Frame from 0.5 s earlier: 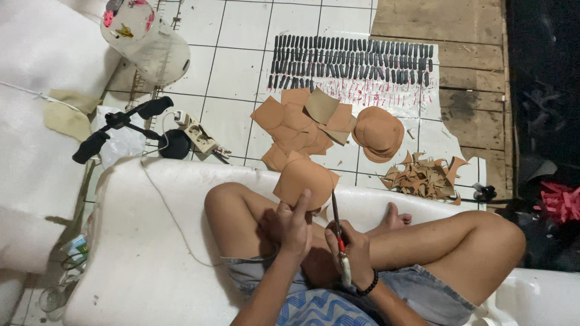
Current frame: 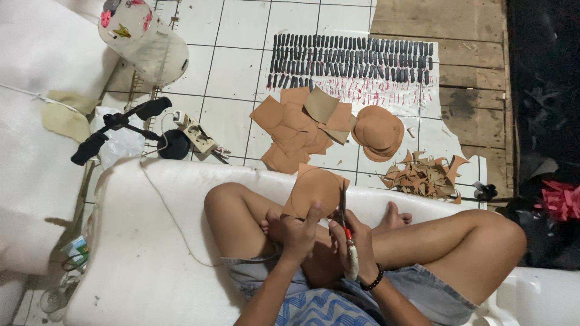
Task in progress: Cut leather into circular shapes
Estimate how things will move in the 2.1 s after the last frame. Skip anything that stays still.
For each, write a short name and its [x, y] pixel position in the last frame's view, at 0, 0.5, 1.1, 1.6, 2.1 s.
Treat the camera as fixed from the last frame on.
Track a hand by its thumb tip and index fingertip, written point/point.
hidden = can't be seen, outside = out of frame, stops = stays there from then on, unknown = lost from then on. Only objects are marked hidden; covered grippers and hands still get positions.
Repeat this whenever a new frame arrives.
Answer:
tan leather piece: [314, 192] [312, 191] [307, 190] [303, 189] [310, 192]
left hand: [317, 203]/[317, 200] [316, 203]/[314, 206] [308, 201]/[308, 203] [302, 200]/[302, 196] [314, 204]/[305, 207]

